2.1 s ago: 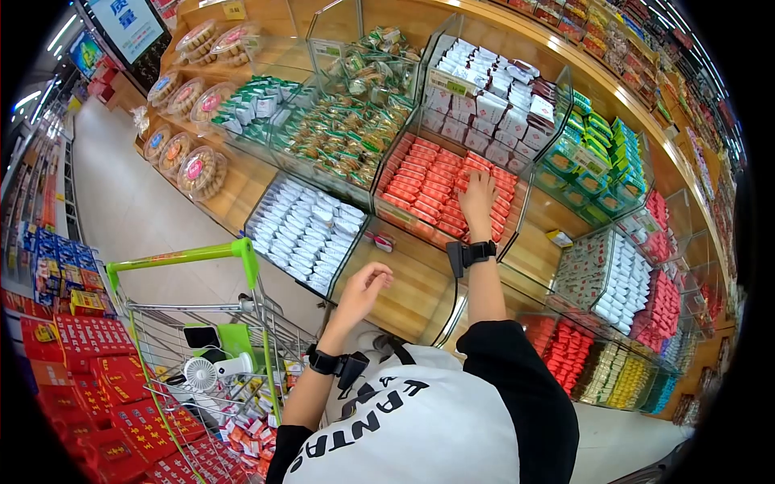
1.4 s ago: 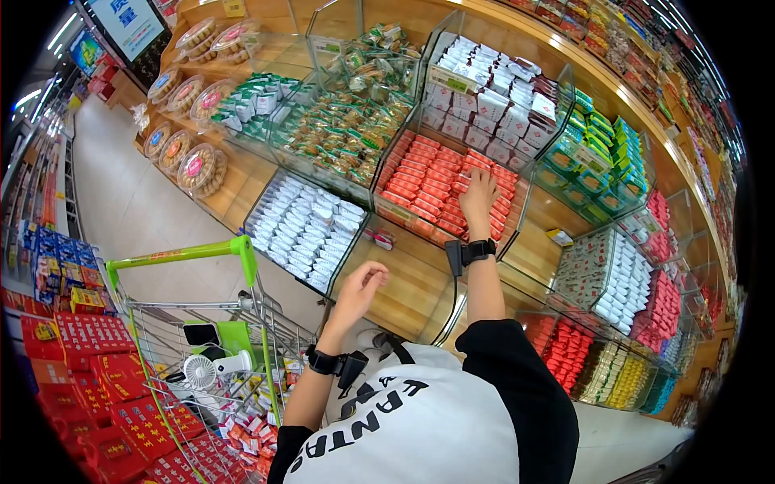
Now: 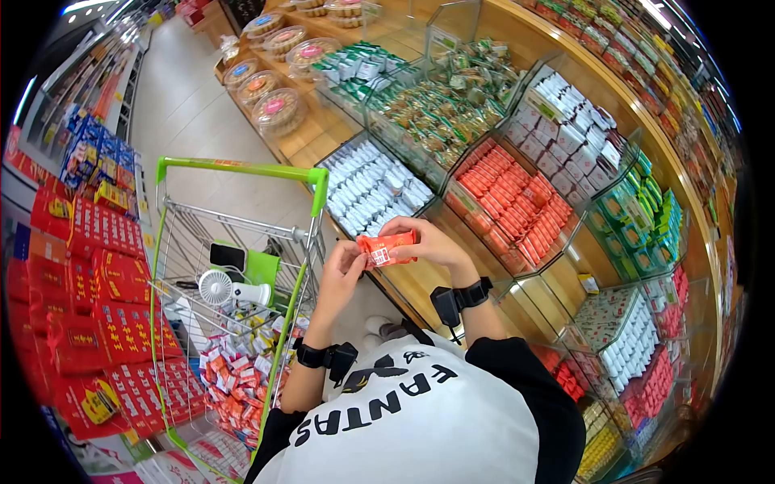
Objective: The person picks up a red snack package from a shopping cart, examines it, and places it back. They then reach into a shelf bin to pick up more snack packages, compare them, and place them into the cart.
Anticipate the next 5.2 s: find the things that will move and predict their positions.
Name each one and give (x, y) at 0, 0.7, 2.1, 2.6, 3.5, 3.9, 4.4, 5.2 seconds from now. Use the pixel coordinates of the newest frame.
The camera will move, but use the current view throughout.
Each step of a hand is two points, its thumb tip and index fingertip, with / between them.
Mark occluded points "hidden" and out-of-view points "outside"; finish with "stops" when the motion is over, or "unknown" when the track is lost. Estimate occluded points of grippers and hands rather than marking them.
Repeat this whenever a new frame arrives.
red snack packets: (389, 249) (349, 282) (249, 366) (244, 377) (234, 407) (243, 413) (247, 423) hidden
left hand: (364, 253)/(362, 250) (331, 300)/(330, 292) (250, 387)/(250, 388) (247, 396)/(248, 396) (232, 421)/(238, 420) (242, 428)/(242, 425) (251, 437)/(250, 433) (250, 449)/(248, 442)
right hand: (394, 252)/(384, 235) (352, 281)/(346, 265) (250, 366)/(239, 353) (247, 380)/(234, 369) (237, 404)/(223, 394) (243, 408)/(236, 399) (244, 420)/(237, 406) (236, 408)/(232, 407)

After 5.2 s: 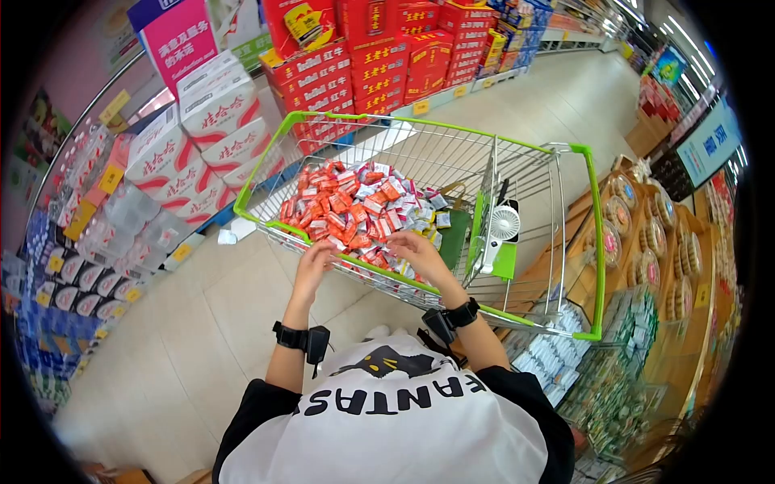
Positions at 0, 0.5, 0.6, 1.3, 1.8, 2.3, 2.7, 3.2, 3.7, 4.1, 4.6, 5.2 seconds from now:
left hand: (326, 246)/(335, 244) (392, 261)/(398, 260) (404, 262)/(410, 263) (477, 290)/(480, 293) (524, 340)/(526, 345) (552, 387)/(551, 391) (550, 429)/(546, 433) unknown
right hand: (392, 246)/(388, 237) (449, 262)/(446, 254) (460, 268)/(456, 259) (531, 320)/(533, 311) (571, 391)/(573, 384) (567, 462)/(571, 457) outside outside (533, 480)/outside (534, 478)/outside outside (536, 483)/outside

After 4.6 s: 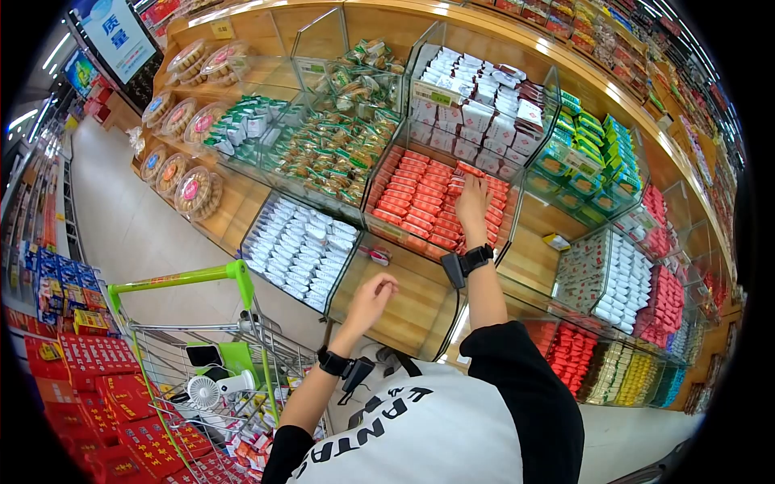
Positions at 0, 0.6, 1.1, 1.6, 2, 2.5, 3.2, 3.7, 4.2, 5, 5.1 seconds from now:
red snack packets: (464, 183) (461, 182) (429, 181) (349, 269) (309, 323) (287, 361) (267, 418) (256, 463) outside outside outside
right hand: (466, 194)/(469, 173) (461, 189)/(465, 171) (423, 185)/(434, 168) (353, 280)/(346, 251) (313, 329)/(307, 306) (291, 359)/(282, 342) (267, 419)/(257, 404) (257, 465)/(245, 454) outside/(253, 480) outside outside

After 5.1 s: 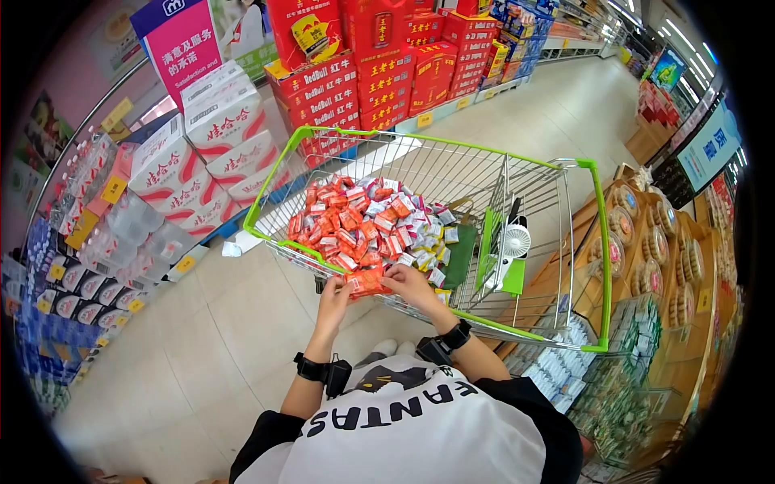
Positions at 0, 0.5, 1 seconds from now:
red snack packets: (367, 282) (339, 222) (354, 261)
left hand: (350, 281)/(349, 285) (328, 228)/(327, 231) (342, 266)/(339, 265)
right hand: (380, 278)/(386, 276) (357, 219)/(359, 214) (371, 258)/(373, 257)

